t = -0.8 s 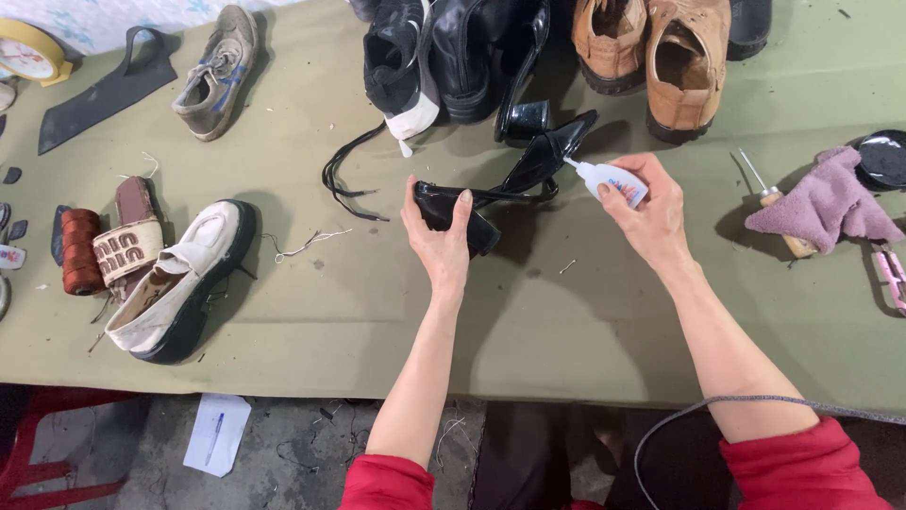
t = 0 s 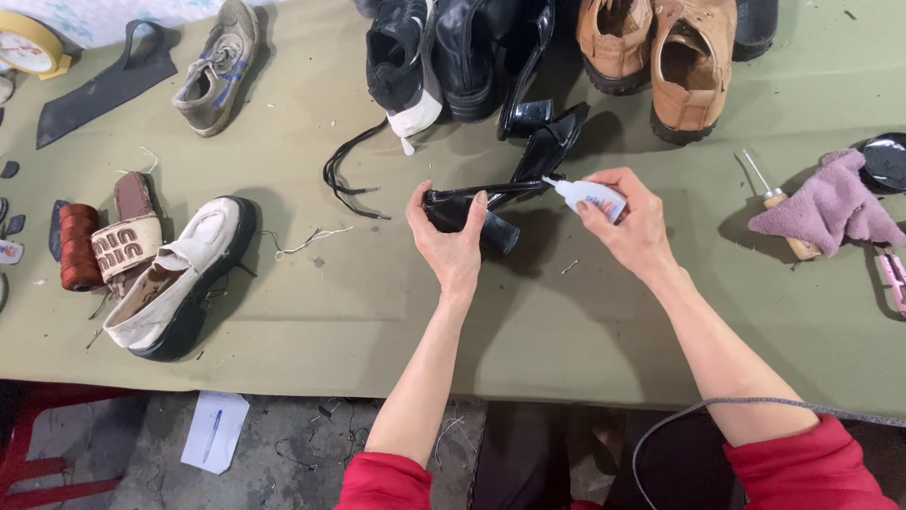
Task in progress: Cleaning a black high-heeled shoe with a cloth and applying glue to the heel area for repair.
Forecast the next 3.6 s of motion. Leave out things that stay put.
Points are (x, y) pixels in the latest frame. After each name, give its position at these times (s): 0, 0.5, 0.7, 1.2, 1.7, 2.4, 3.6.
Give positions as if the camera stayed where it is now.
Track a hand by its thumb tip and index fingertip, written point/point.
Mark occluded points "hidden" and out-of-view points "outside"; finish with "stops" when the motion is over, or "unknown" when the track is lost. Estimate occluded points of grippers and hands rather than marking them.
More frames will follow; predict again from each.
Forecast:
small white glue bottle: (590, 197) (592, 194) (598, 190) (603, 185) (606, 184) (606, 181) (625, 168)
left hand: (485, 195)/(427, 181) (486, 196)/(430, 184) (487, 197)/(431, 184) (487, 197)/(432, 184) (488, 197)/(433, 185) (487, 197)/(435, 182) (466, 196)/(412, 177)
right hand: (583, 205)/(593, 183) (584, 204)/(594, 181) (591, 198)/(602, 176) (594, 194)/(606, 173) (597, 191)/(609, 170) (595, 190)/(607, 168) (618, 177)/(626, 158)

